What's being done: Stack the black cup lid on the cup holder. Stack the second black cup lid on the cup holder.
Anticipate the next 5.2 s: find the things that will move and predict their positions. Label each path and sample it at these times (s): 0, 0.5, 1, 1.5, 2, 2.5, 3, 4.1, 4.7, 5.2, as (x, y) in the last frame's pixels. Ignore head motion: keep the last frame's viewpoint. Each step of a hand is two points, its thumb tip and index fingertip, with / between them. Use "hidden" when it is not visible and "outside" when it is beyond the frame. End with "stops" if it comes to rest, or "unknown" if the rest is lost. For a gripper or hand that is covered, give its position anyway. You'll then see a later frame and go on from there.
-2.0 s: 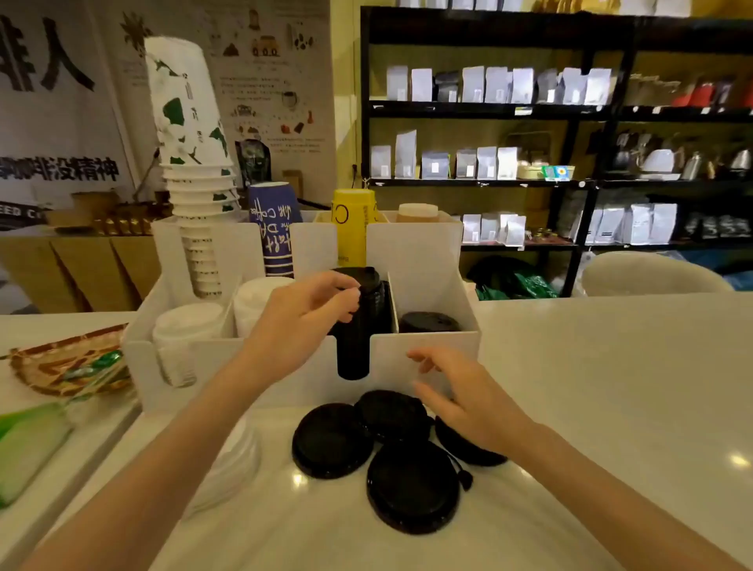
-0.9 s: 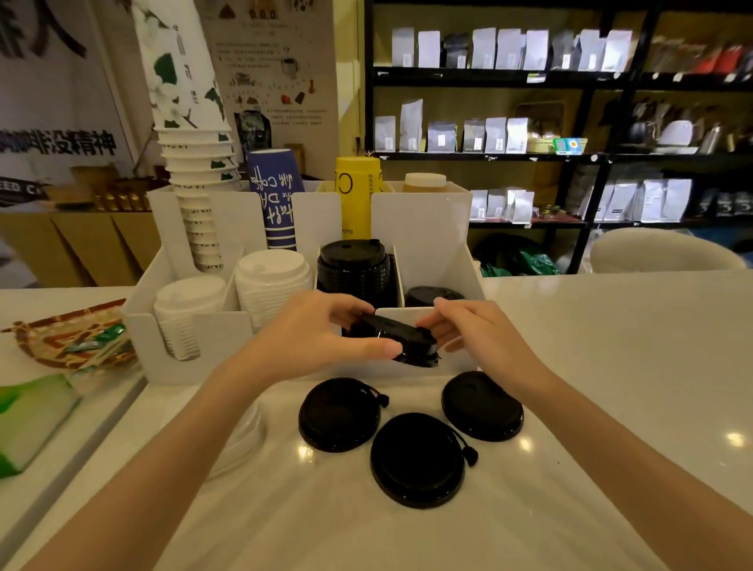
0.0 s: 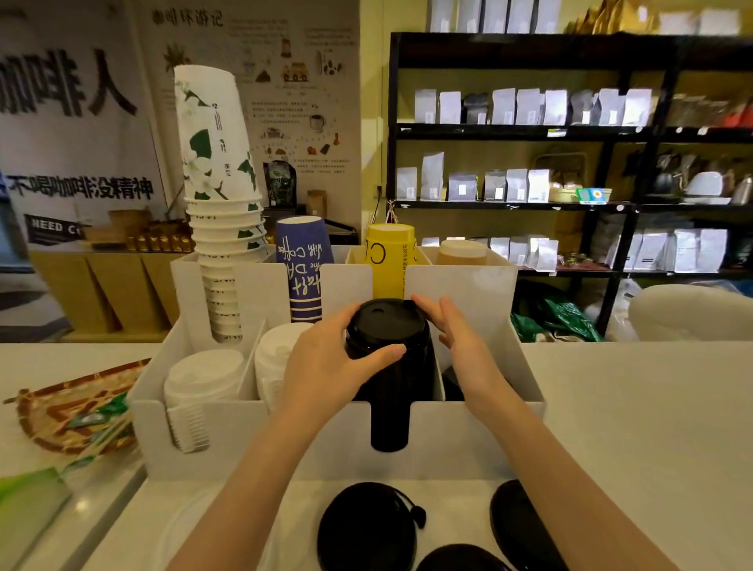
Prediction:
black cup lid: (524, 526) (524, 526) (524, 526) (524, 526) (524, 526) (545, 520) (551, 410) (389, 322) stops
left hand: (406, 344)/(379, 298) (397, 345)/(368, 305) (400, 347)/(383, 319) (441, 355)/(442, 324) (566, 537)/(540, 474) outside/(552, 487) (564, 454)/(540, 387) (384, 330)/(369, 303) (378, 334)/(374, 303) (383, 334)/(376, 306)
right hand: (442, 299)/(411, 291) (432, 305)/(401, 302) (418, 329)/(420, 297) (549, 482)/(531, 444) (591, 517)/(566, 488) (609, 508)/(569, 488) (616, 388)/(583, 371) (440, 311)/(411, 304) (432, 323)/(410, 310) (418, 353)/(412, 315)

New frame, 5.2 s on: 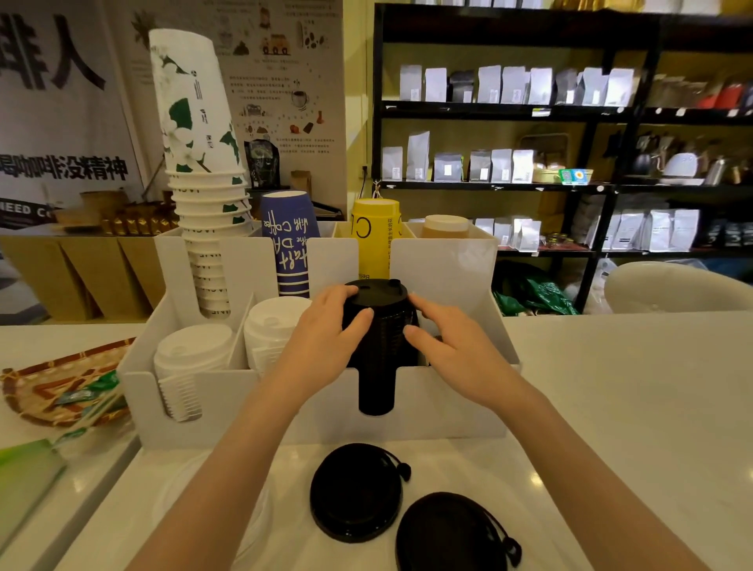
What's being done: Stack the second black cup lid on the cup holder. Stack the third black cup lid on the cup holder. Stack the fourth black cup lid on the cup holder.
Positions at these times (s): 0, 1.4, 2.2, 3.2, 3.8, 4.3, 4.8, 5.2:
black cup lid: (355, 491) (359, 487) (374, 270) (375, 294) stops
left hand: (370, 303)/(363, 278) (379, 528)/(363, 452) (391, 294)/(362, 251) (390, 314)/(367, 281) (394, 312)/(369, 284) (388, 315)/(363, 276) (457, 514)/(431, 426) outside/(435, 493)
right hand: (403, 320)/(397, 286) (403, 458)/(385, 456) (433, 256)/(399, 246) (421, 285)/(391, 281) (428, 282)/(405, 287) (475, 428)/(454, 399) (467, 510)/(448, 484) (465, 509)/(448, 495)

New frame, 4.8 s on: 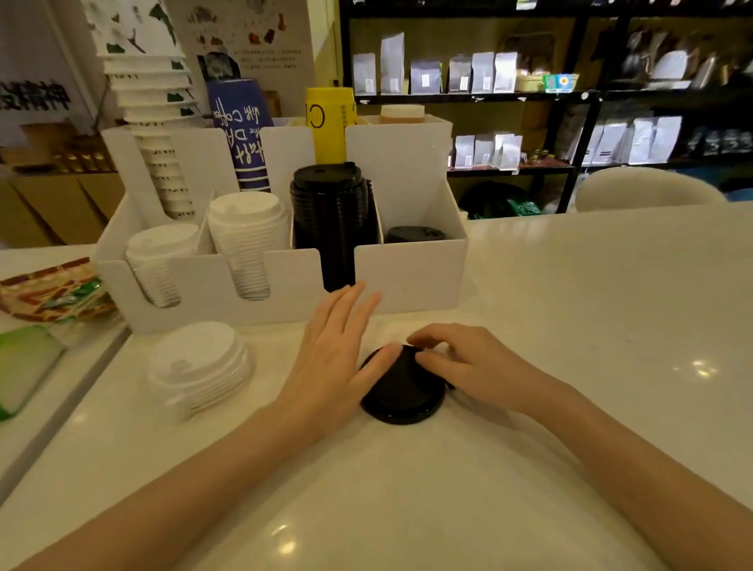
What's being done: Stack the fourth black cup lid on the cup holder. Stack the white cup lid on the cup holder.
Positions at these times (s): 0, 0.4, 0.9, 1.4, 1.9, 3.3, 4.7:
black cup lid: (402, 385) (398, 380) (376, 297) (334, 152) (325, 164) (325, 172) (325, 172)
small stack of white cup lids: (199, 366) (199, 366) (199, 366) (199, 366) (199, 366) (199, 366) (125, 196)
left hand: (400, 343)/(382, 286) (415, 423)/(387, 340) (388, 329)/(354, 253) (351, 159)/(307, 110) (339, 174)/(309, 146) (189, 238)/(201, 220) (150, 225)/(106, 166)
right hand: (414, 351)/(401, 337) (412, 350)/(400, 344) (431, 262)/(403, 266) (389, 124)/(362, 126) (365, 146)/(336, 142) (237, 247)/(232, 205) (143, 165)/(149, 143)

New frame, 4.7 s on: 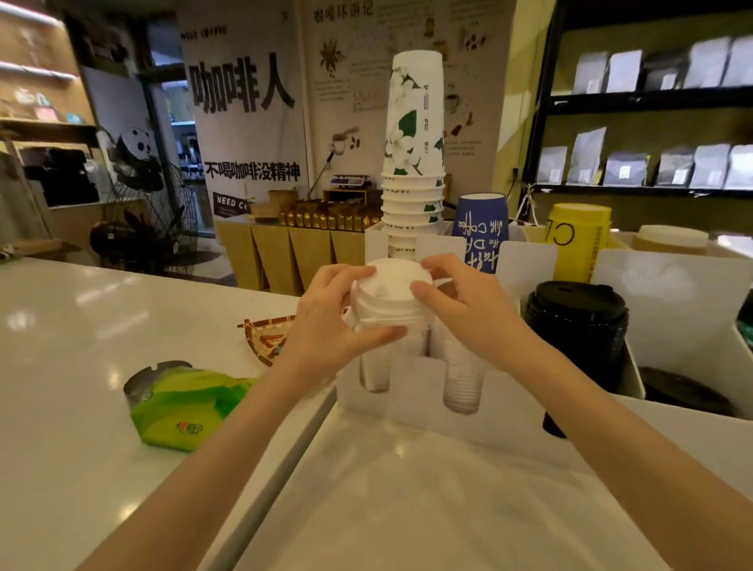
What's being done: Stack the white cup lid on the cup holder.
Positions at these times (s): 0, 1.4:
small stack of white cup lids: (392, 300) (391, 318)
left hand: (405, 331)/(378, 269) (391, 341)/(379, 307)
right hand: (413, 276)/(415, 254) (427, 286)/(415, 258)

